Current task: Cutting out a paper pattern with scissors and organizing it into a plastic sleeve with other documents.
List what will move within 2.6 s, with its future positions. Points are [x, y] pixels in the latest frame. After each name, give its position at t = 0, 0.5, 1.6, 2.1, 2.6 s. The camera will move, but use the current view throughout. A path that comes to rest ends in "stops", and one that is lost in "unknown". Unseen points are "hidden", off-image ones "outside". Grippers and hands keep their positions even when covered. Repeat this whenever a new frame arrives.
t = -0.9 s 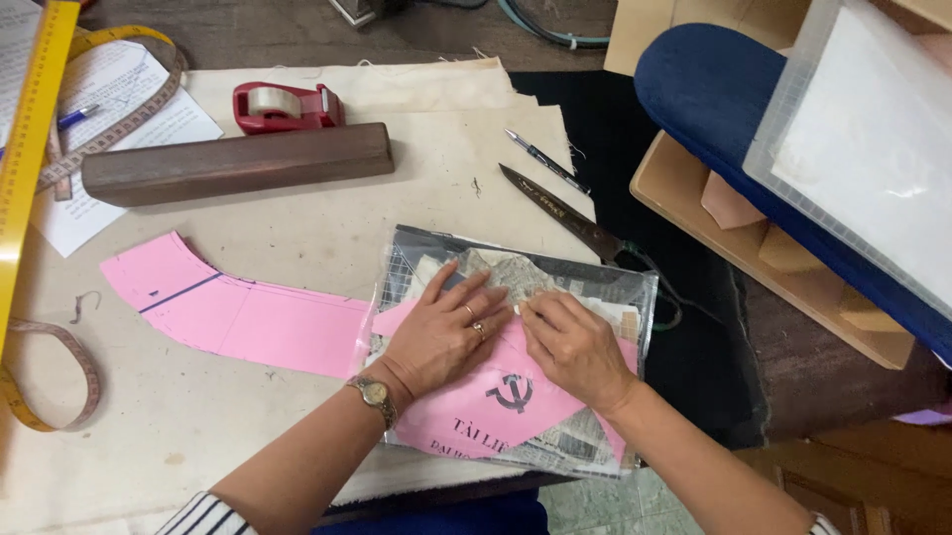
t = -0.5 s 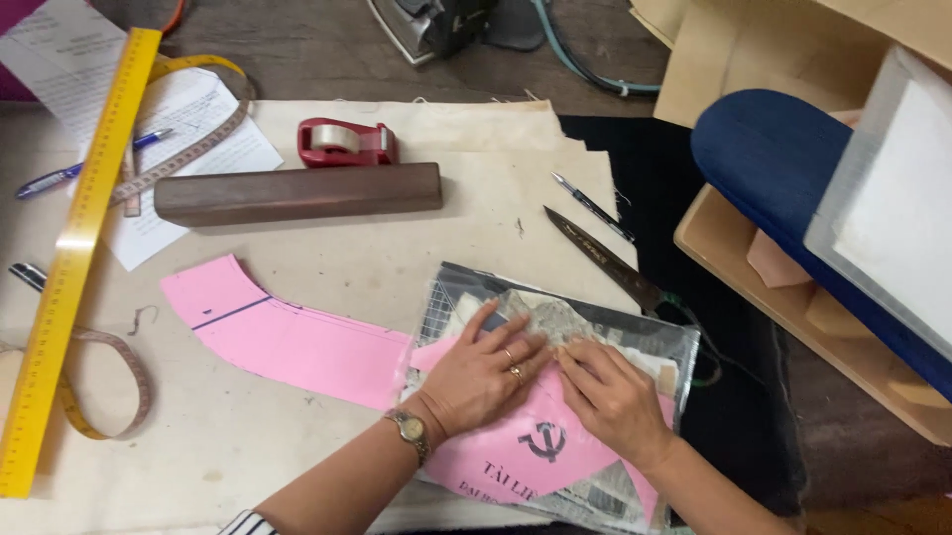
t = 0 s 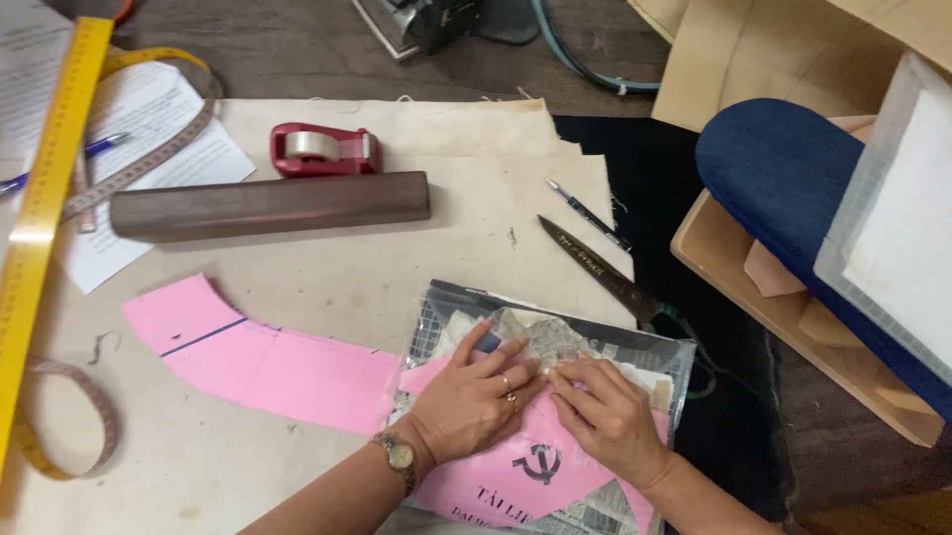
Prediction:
clear plastic sleeve with pink patterns and papers: [538, 416] [532, 416] hidden outside outside

